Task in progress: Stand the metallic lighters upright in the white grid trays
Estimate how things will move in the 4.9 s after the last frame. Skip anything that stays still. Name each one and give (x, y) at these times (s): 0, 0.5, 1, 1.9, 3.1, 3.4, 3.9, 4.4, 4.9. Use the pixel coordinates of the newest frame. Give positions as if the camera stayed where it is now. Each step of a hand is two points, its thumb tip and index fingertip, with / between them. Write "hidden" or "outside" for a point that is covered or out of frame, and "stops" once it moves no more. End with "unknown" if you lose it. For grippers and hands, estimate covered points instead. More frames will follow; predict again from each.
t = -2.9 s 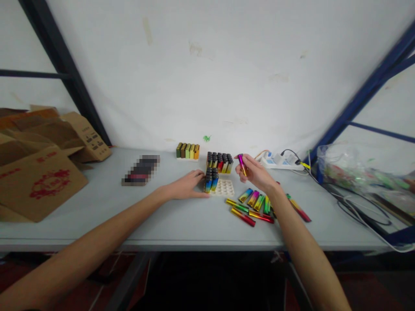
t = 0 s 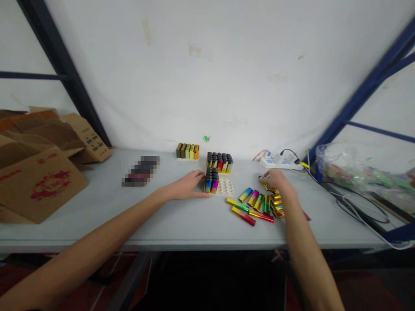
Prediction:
green and gold lighter: (265, 182) (248, 162) (245, 168) (224, 174) (220, 175) stops
red and gold lighter: (275, 186) (275, 186) (275, 186) (275, 186) (276, 187) (261, 183) (248, 164) (243, 171) (241, 171)
right hand: (261, 180)/(264, 178) (242, 162)/(243, 167) (238, 165)/(244, 175) (226, 168)/(231, 177) (270, 178)/(276, 178) (258, 182)/(258, 176) (242, 163)/(243, 168) (236, 169)/(242, 178) (233, 167)/(240, 178)

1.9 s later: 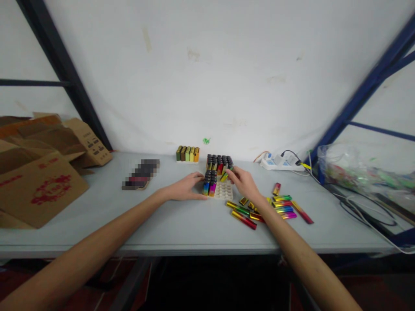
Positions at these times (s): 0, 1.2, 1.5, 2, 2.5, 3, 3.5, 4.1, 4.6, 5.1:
red and gold lighter: (276, 188) (277, 189) (262, 185) (248, 166) (243, 173) (241, 174) (230, 177) (224, 178) (221, 179) (220, 179)
right hand: (226, 170)/(231, 179) (271, 180)/(277, 179) (259, 184)/(258, 178) (242, 165)/(243, 170) (236, 171)/(242, 180) (233, 169)/(240, 180) (226, 173)/(231, 181) (223, 175)/(226, 179) (220, 180)/(222, 180) (267, 177)/(272, 181)

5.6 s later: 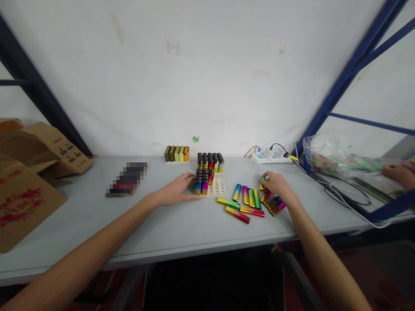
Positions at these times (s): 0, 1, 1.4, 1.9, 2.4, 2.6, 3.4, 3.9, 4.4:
green and gold lighter: (265, 181) (232, 169) (232, 170) (221, 180) (213, 182) stops
red and gold lighter: (238, 215) (238, 215) (238, 215) (238, 215) (238, 215) (238, 215) (243, 207) (236, 169) (232, 169)
right hand: (260, 180)/(263, 179) (224, 164)/(233, 176) (225, 166)/(231, 176) (216, 172)/(220, 178) (209, 180)/(215, 183) (211, 180)/(218, 183) (241, 208)/(241, 207) (237, 158)/(233, 163) (223, 165)/(229, 176)

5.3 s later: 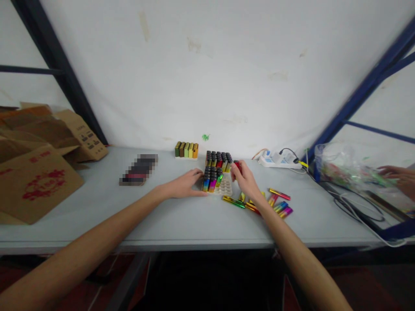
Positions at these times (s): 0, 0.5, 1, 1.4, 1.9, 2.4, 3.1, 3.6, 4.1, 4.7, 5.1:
red and gold lighter: (229, 177) (223, 182) (219, 182) (218, 183) (218, 183) (218, 183) (218, 183) (218, 183) (218, 183) hidden hidden
red and gold lighter: (254, 208) (254, 208) (254, 208) (254, 208) (254, 208) (259, 200) (240, 160) (240, 170) (235, 167) (220, 185) (219, 185)

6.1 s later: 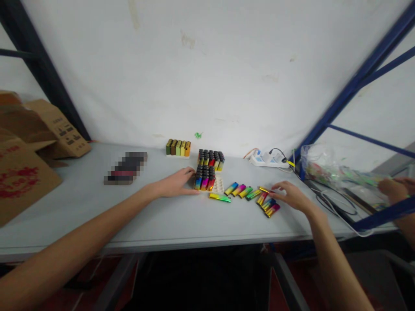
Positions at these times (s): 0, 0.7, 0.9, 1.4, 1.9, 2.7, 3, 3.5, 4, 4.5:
red and gold lighter: (269, 192) (238, 164) (230, 163) (231, 171) (229, 168) (216, 173) stops
purple and gold lighter: (239, 190) (239, 190) (239, 190) hidden hidden hidden hidden (240, 189) (240, 180) (230, 173)
right hand: (269, 193)/(272, 192) (239, 158)/(235, 161) (229, 157)/(225, 160) (225, 168)/(230, 178) (222, 165)/(223, 170) (214, 173)/(215, 175) (219, 173)/(219, 171) (231, 193)/(239, 184) (241, 175)/(236, 173) (227, 167)/(223, 168)

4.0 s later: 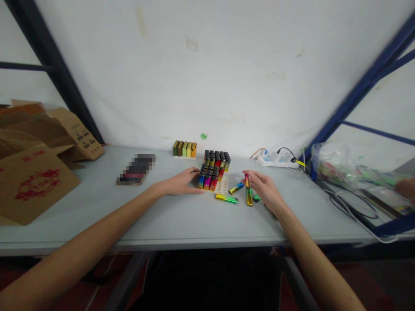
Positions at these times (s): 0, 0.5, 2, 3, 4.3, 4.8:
purple and gold lighter: (247, 181) (236, 173) (237, 172) (223, 176) stops
red and gold lighter: (271, 198) (271, 198) (271, 198) (271, 198) (268, 179) (247, 165)
right hand: (247, 175)/(243, 173) (233, 167)/(229, 168) (230, 171)/(232, 177) (220, 177)/(223, 178) (269, 178)/(263, 172) (242, 161)/(239, 160)

